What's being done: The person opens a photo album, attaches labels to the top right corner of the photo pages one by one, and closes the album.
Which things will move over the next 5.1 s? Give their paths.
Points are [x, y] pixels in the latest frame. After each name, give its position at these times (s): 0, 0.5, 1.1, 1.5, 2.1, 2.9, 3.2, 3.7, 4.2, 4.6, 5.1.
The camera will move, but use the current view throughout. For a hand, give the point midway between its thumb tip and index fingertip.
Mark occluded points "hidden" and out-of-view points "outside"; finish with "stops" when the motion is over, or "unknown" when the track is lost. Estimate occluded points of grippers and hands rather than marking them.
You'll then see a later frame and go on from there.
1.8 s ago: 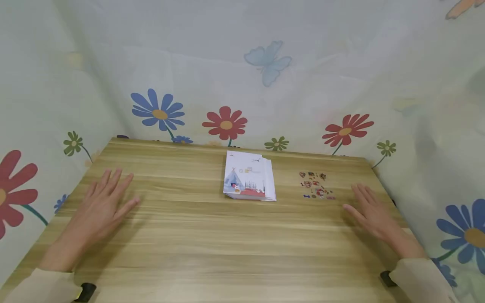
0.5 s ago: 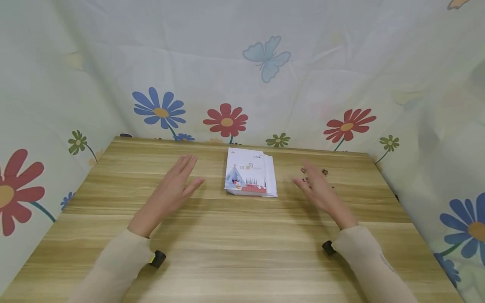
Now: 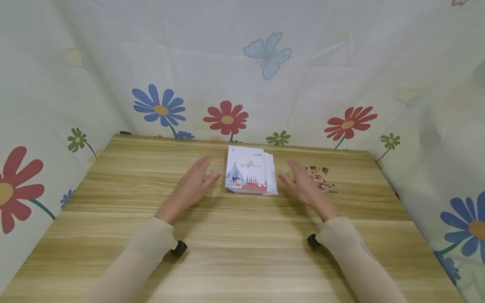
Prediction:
white photo album: [250, 170] [250, 170] [250, 170] [250, 171] [250, 172] [247, 178] [245, 182] [243, 187] [241, 193] [239, 199] [238, 208]
left hand: [212, 164] [222, 165] [231, 167] [233, 168] [235, 171] [230, 179] [227, 182] [225, 187] [223, 195] [221, 201] [219, 210]

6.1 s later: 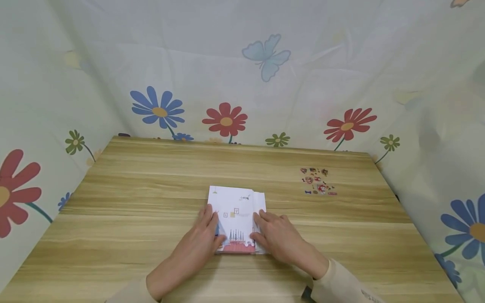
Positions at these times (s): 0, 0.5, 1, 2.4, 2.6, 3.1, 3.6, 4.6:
white photo album: [236, 220] [237, 220] [236, 220] [234, 219] [234, 219] [233, 218] [232, 219] [224, 219]
left hand: [216, 223] [228, 228] [243, 231] [249, 232] [246, 230] [233, 222] [216, 217] [183, 216]
right hand: [248, 223] [250, 218] [250, 202] [248, 193] [247, 192] [242, 192] stops

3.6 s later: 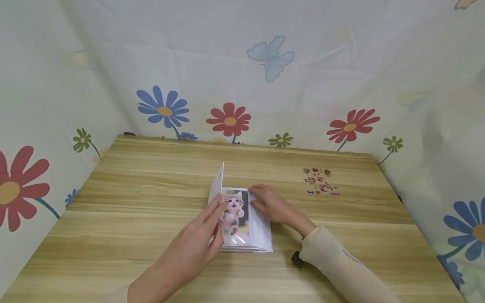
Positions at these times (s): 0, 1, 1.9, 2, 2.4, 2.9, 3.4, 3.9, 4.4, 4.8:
white photo album: [235, 217] [227, 217] [219, 218] [219, 218] stops
left hand: [219, 214] [187, 213] [161, 224] [160, 225] [163, 237] [164, 240] [167, 241] [173, 232] [191, 218] [213, 214]

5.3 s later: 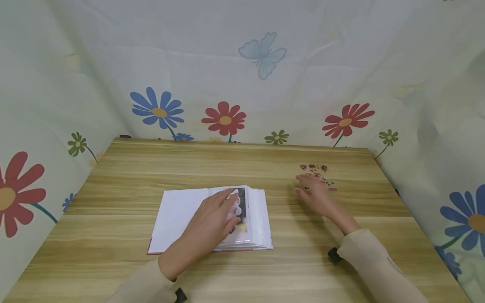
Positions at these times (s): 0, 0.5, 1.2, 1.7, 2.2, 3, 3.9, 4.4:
clear sticker sheet: [318, 177] [316, 177] [317, 177] [313, 186] [307, 201] [299, 216] stops
small cartoon sticker: [303, 167] [303, 167] [303, 167] [303, 167] [303, 167] [303, 167] [281, 202] [280, 202]
left hand: [234, 205] [255, 203] [272, 211] [274, 213] [275, 218] [277, 221] stops
right hand: [290, 181] [307, 180] [309, 181] [305, 194] [298, 204] [289, 221] [275, 200] [275, 201]

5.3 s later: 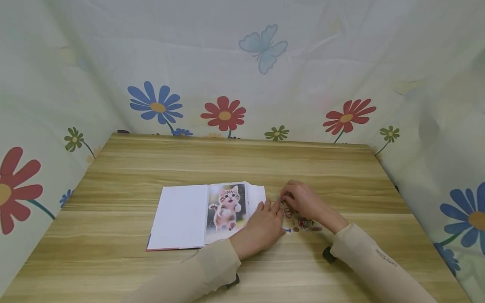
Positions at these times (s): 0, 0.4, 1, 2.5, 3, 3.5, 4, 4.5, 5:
clear sticker sheet: [299, 215] [300, 215] [299, 216] [285, 215] stops
small cartoon sticker: [283, 199] [285, 198] [289, 199] [271, 186] [256, 187] [240, 185] stops
left hand: [278, 218] [278, 218] [277, 219] [233, 213] [236, 220] stops
right hand: [277, 196] [278, 195] [282, 197] [265, 184] [250, 185] [236, 183] [233, 182] stops

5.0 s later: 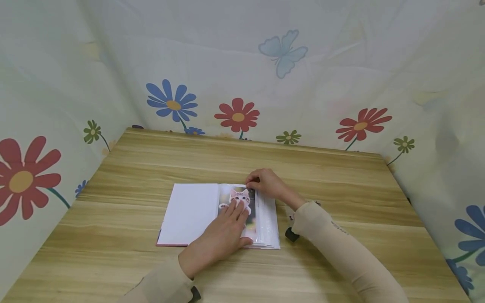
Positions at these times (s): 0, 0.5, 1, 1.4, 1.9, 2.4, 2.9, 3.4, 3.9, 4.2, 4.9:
right hand: [241, 184] [245, 178] [245, 194] [244, 200] [244, 196] [244, 190] [247, 190] [244, 203] [244, 194] stops

